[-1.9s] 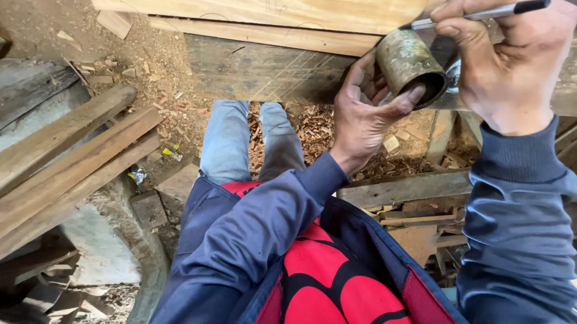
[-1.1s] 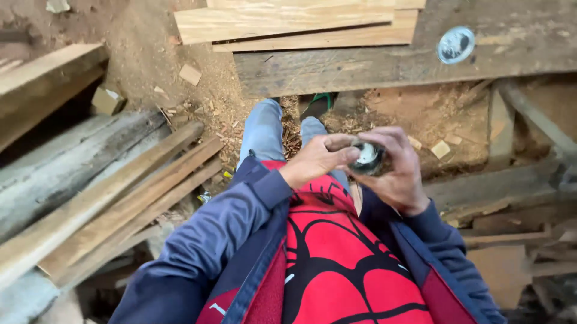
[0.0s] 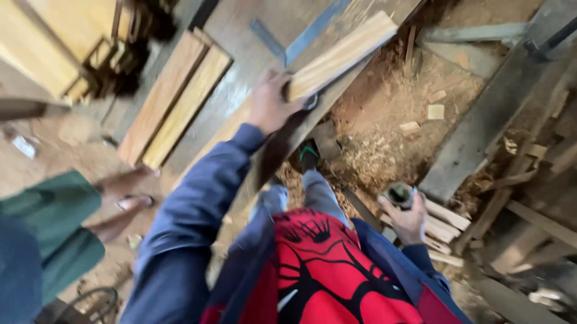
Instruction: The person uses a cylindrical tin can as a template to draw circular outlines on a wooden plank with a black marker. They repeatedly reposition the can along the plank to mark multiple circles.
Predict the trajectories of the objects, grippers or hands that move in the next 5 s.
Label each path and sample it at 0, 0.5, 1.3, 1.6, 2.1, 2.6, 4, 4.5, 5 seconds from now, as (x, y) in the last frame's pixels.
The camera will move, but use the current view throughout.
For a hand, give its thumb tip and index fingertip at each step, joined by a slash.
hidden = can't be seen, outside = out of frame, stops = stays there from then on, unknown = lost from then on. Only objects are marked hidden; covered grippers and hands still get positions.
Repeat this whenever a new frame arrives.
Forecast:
worn green tin can: (399, 195) (426, 176) (189, 226) (175, 233) (168, 204) (166, 228) (224, 196) (230, 193) (224, 195)
marker pen with black ends: (415, 193) (440, 175) (269, 122) (264, 136) (285, 136) (291, 141) (282, 164) stops
light wooden plank: hidden hidden (231, 163) (215, 172) (221, 163) (231, 165) (228, 176) stops
left hand: (305, 102)/(294, 80) (331, 50)/(318, 54) (202, 223)/(173, 220) (184, 228)/(165, 224) (180, 206)/(167, 198) (178, 224)/(154, 224) (236, 190)/(210, 197) (240, 188)/(214, 195) (229, 195)/(211, 199)
right hand: (383, 198)/(401, 191) (405, 177)/(426, 167) (255, 135)/(261, 118) (246, 139)/(251, 130) (266, 144)/(273, 136) (284, 132)/(284, 135) (281, 154)/(283, 157) (281, 155)/(283, 157) (277, 152)/(278, 157)

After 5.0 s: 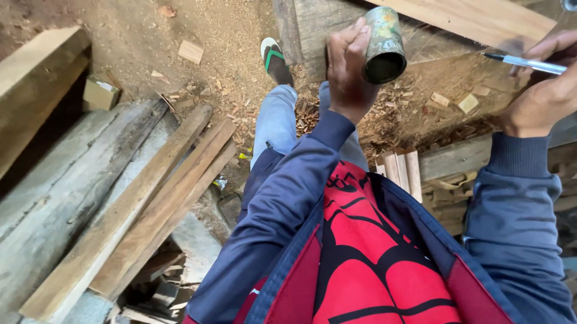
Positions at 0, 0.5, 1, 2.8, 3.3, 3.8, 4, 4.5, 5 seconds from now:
marker pen with black ends: (532, 64) (526, 60) (520, 62) hidden hidden outside outside outside (461, 1)
left hand: (379, 48)/(365, 33) (376, 46)/(365, 31) (378, 48)/(366, 28) (386, 48)/(368, 28) (390, 54)/(368, 27) (391, 54)/(370, 23) (394, 53)/(373, 20) (383, 58)/(371, 20) (386, 58)/(374, 18)
right hand: (575, 50)/(536, 55) outside/(538, 45) (572, 43)/(532, 49) unknown

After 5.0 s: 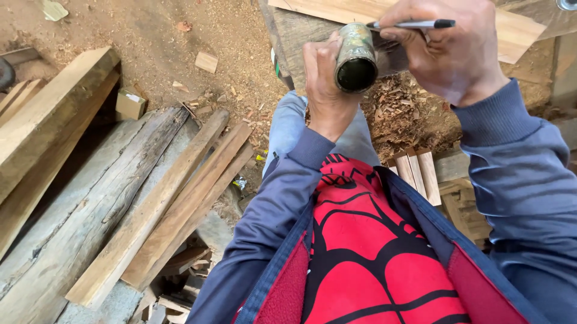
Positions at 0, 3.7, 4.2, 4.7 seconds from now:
worn green tin can: (356, 59) (373, 83) (366, 84) (369, 85)
light wooden plank: (397, 13) (434, 48) (436, 38) (436, 45)
left hand: (361, 73)/(338, 39) (362, 73)/(352, 75) stops
right hand: (383, 21)/(383, 28) (464, 64)/(457, 67) (466, 61)/(456, 63) (468, 66)/(448, 47)

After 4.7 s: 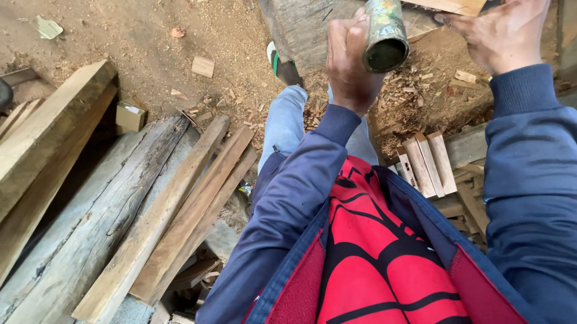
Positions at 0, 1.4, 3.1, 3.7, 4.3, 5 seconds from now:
worn green tin can: (386, 36) (382, 42) (382, 38) (383, 36) (386, 35) (474, 58)
marker pen with black ends: hidden hidden outside outside outside (524, 47)
light wooden plank: (446, 5) (437, 15) outside stops
left hand: (377, 32)/(364, 30) (379, 41)/(362, 34) (380, 44)/(357, 24) (387, 41)/(360, 22) (408, 38)/(369, 21) (480, 92)/(436, 36)
right hand: (483, 25)/(458, 9) (469, 43)/(462, 24) outside outside (551, 7)/outside (507, 75)/(481, 37)

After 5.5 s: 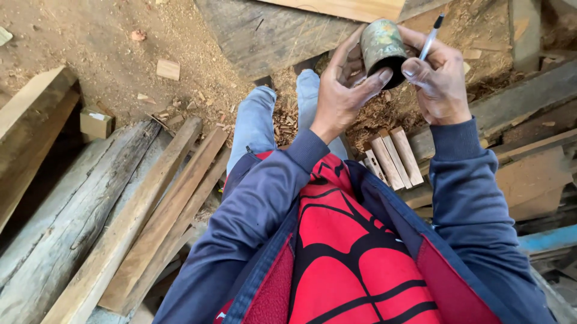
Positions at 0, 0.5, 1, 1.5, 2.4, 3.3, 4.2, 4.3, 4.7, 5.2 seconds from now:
worn green tin can: (384, 54) (386, 52) (375, 54) outside (113, 6) outside (230, 59) (261, 42) (270, 44) (271, 44)
marker pen with black ends: (429, 40) (430, 39) (422, 48) outside outside outside outside outside outside outside
light wooden plank: (334, 7) (334, 7) (334, 7) outside outside outside outside outside outside outside
left hand: (389, 74)/(365, 27) (392, 73)/(365, 28) (376, 74)/(352, 28) (90, 15)/outside (95, 17)/outside (96, 12)/outside (222, 62)/(207, 33) (254, 44)/(233, 15) (257, 35)/(242, 15) (245, 78)/(217, 30)
right hand: (410, 66)/(396, 28) (412, 63)/(401, 29) (400, 61)/(390, 31) (333, 10)/outside (367, 16)/(353, 9) (345, 22)/(350, 15) (387, 8)/outside (402, 17)/outside outside (383, 23)/outside

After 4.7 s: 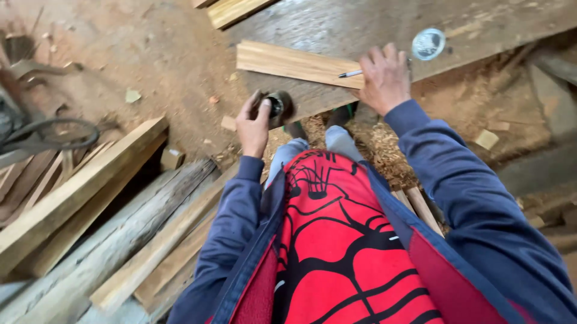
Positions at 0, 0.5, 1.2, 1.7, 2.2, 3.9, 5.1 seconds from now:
worn green tin can: (272, 107) (272, 107) (272, 107) hidden hidden (257, 117) (270, 112)
marker pen with black ends: (352, 74) (355, 70) (388, 76) (445, 141) (442, 124) hidden (337, 195)
light wooden plank: (307, 66) (306, 66) (345, 68) hidden hidden hidden hidden
left hand: (266, 102)/(261, 92) (253, 124)/(241, 99) (288, 82)/(290, 35) unknown
right hand: (373, 80)/(368, 66) (335, 98)/(359, 46) (370, 95)/(384, 55) (431, 129)/(446, 124) (418, 116)/(438, 102) unknown

